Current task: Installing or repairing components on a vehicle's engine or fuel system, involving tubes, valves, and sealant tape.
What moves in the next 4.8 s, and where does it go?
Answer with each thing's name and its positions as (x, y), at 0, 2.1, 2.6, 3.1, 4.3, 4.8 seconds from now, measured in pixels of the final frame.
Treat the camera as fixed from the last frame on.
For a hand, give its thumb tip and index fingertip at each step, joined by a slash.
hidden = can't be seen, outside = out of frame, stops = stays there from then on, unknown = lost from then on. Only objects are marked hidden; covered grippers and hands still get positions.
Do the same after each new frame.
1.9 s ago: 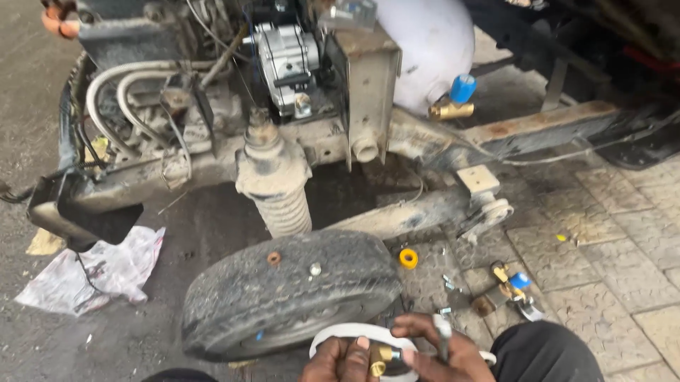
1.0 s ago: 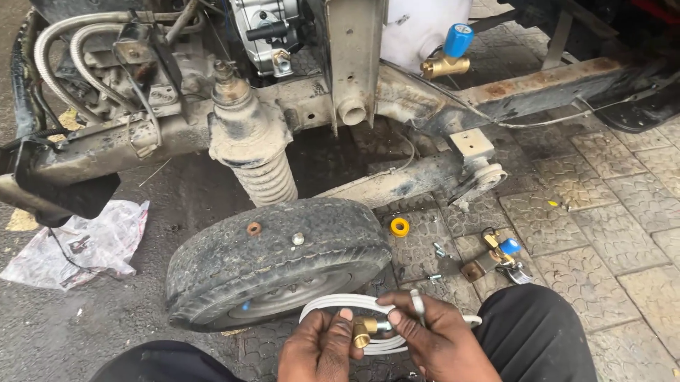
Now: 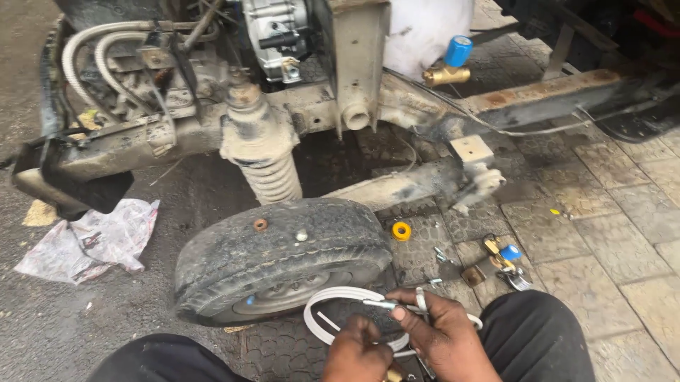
coiled white tube with metal end fittings: (357, 320) hidden hidden (266, 335) (276, 332) (276, 332)
yellow sealant tape spool: (402, 230) (402, 230) (402, 230) (420, 253) outside outside
yellow tape cover ring: (402, 230) (402, 230) (402, 230) (422, 257) outside outside
right hand: (397, 317)/(394, 302) (496, 325)/(496, 315) (431, 274)/(429, 259) (437, 282)/(438, 271) unknown

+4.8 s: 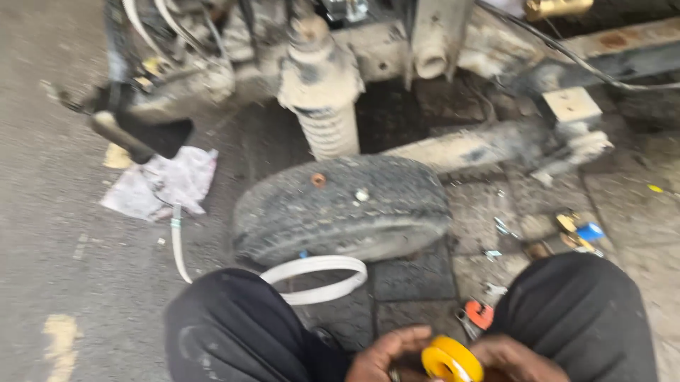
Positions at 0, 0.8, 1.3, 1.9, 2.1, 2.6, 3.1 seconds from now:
yellow sealant tape spool: (450, 362) (409, 356) (414, 348) (409, 323) (389, 304) (449, 274) (457, 281)
yellow tape cover ring: (459, 358) (475, 297) (445, 252) stops
strip of white sealant tape: hidden hidden hidden (454, 339) (487, 348) (572, 357) outside
left hand: (425, 370)/(428, 341) (399, 349)/(401, 324) (420, 366)/(409, 338) (411, 327)/(400, 303) (390, 302)/(396, 279) (449, 270)/(450, 249) (466, 280)/(455, 254)
right hand: outside/(466, 359) (473, 311)/(470, 276) (434, 364)/(428, 335) (491, 352)/(472, 346) outside/(560, 379) outside (513, 319)/(508, 288)

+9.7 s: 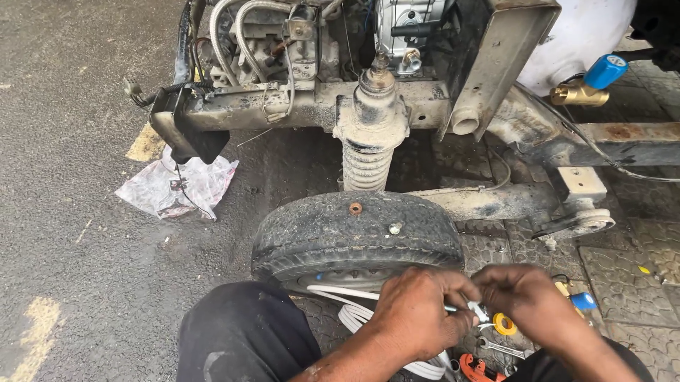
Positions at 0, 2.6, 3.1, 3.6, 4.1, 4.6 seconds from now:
coiled white tube with metal end fittings: (374, 331) (392, 317) (372, 296) (382, 298) (388, 305) (397, 298)
strip of white sealant tape: (478, 312) (484, 274) (560, 359) (500, 363) outside outside
left hand: (472, 322)/(472, 302) (476, 320)/(481, 305) (480, 338)/(492, 333) (490, 340)/(496, 330) (502, 346)/(505, 336) (508, 351)/(512, 341)
right hand: (479, 295)/(475, 294) (488, 246)/(483, 241) unknown

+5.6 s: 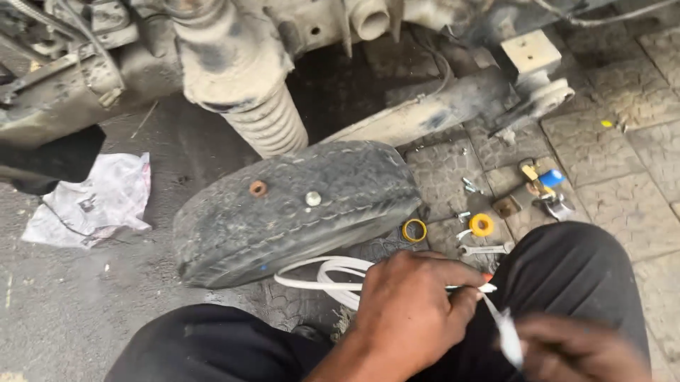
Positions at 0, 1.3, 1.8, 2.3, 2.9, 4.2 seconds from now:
coiled white tube with metal end fittings: (331, 279) (327, 297) (333, 290) (324, 283) (320, 288) (318, 298)
strip of white sealant tape: (501, 320) (470, 291) (473, 290) (468, 282) (466, 284) hidden
left hand: (470, 294)/(471, 281) (464, 302)/(467, 284) (468, 302)/(472, 289) (461, 303)/(462, 288) (460, 297)/(457, 276) (455, 274)/(445, 252)
right hand: (520, 347)/(514, 328) (473, 284)/(471, 272) (474, 271)/(474, 264) (468, 259)/(471, 262) (472, 272)/(471, 266) (479, 315)/(480, 295)

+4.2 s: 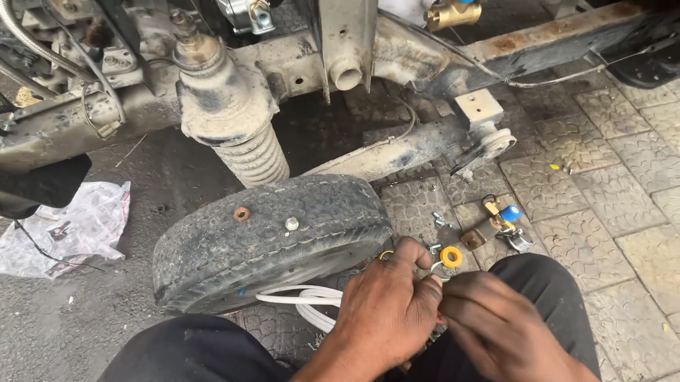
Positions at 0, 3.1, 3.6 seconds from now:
coiled white tube with metal end fittings: (310, 303) (551, 100) (515, 31)
strip of white sealant tape: hidden (254, 28) (254, 55)
left hand: (431, 280)/(422, 262) (263, 68)/(276, 68) (271, 77)/(278, 73)

